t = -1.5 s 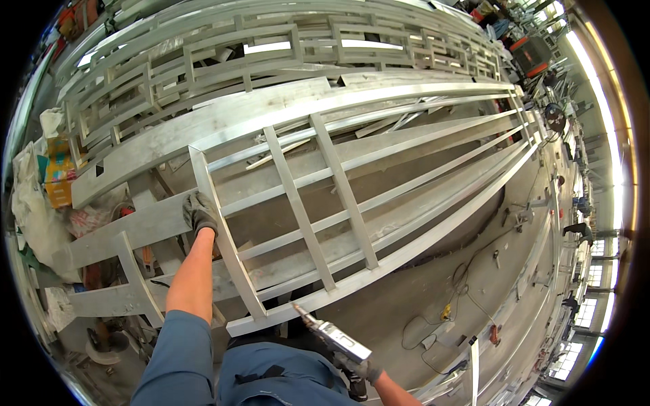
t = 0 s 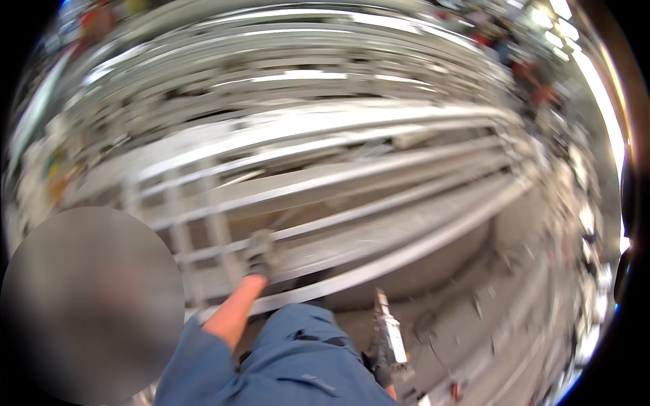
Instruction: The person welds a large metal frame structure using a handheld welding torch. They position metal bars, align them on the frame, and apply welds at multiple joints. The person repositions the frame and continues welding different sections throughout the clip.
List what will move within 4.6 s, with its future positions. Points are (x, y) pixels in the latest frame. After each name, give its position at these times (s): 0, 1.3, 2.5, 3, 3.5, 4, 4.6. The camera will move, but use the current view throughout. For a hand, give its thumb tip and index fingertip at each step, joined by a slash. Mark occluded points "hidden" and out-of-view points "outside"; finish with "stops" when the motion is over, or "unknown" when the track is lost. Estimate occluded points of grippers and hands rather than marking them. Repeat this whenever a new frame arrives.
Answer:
handheld welding torch: (391, 335) (505, 279) (556, 138) (540, 137) (524, 136) (510, 129) (505, 129)
left hand: (280, 247)/(272, 239) (468, 185)/(459, 174) (553, 164)/(549, 149) (532, 160)/(526, 149) (478, 147)/(473, 141) (486, 151)/(478, 143) (485, 152)/(477, 143)
right hand: (381, 345)/(383, 339) (499, 283)/(497, 281) (553, 144)/(551, 142) (541, 143)/(538, 143) (527, 144)/(525, 137) (514, 136)/(512, 133) (509, 136)/(509, 133)

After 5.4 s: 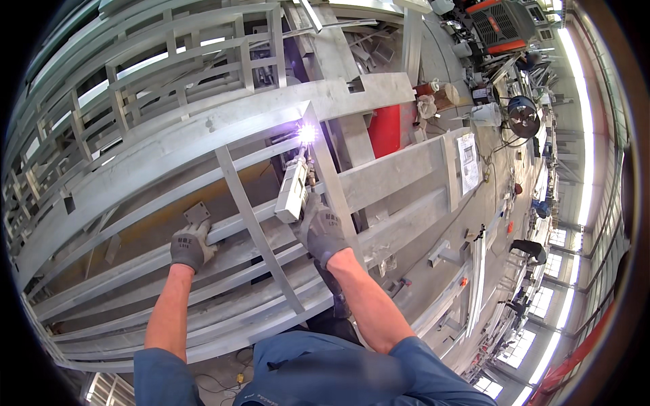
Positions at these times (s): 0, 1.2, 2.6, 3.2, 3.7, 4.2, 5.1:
handheld welding torch: (292, 190) (305, 225) (317, 245) (318, 249) (336, 290) (335, 285) (333, 284)
right hand: (295, 212)/(304, 200) (303, 253)/(316, 226) (306, 271)/(327, 252) (310, 275)/(327, 252) (331, 312)/(344, 289) (331, 308)/(344, 286) (327, 307)/(341, 285)

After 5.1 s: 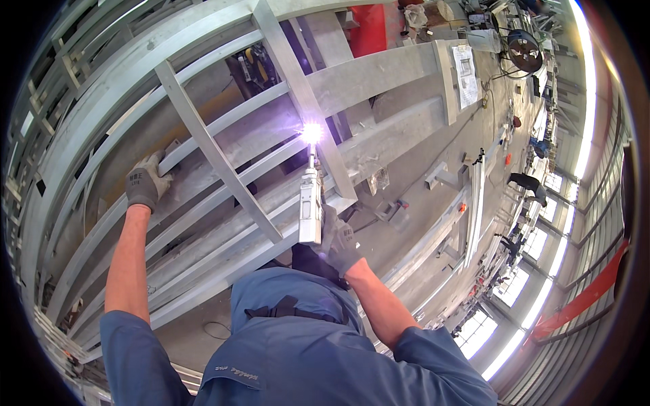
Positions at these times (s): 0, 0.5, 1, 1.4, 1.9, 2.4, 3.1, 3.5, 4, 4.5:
handheld welding torch: (311, 205) (312, 208) (319, 215) (335, 243) (338, 235) (336, 233) (334, 234) (336, 236) (342, 241) (412, 223)
left hand: (168, 177)/(161, 152) (169, 175)/(161, 152) (168, 173)/(158, 154) (178, 190)/(158, 171) (224, 241)/(203, 226) (223, 241)/(203, 225) (224, 241)/(204, 224) (223, 240)/(203, 223) (223, 240)/(203, 224) (262, 248)/(244, 235)
right hand: (307, 233)/(321, 205) (307, 235)/(322, 209) (315, 240)/(325, 215) (332, 265)/(339, 237) (337, 256)/(344, 235) (334, 253)/(342, 234) (331, 255)/(341, 239) (332, 258)/(341, 243) (341, 263)/(346, 241) (400, 247)/(395, 230)

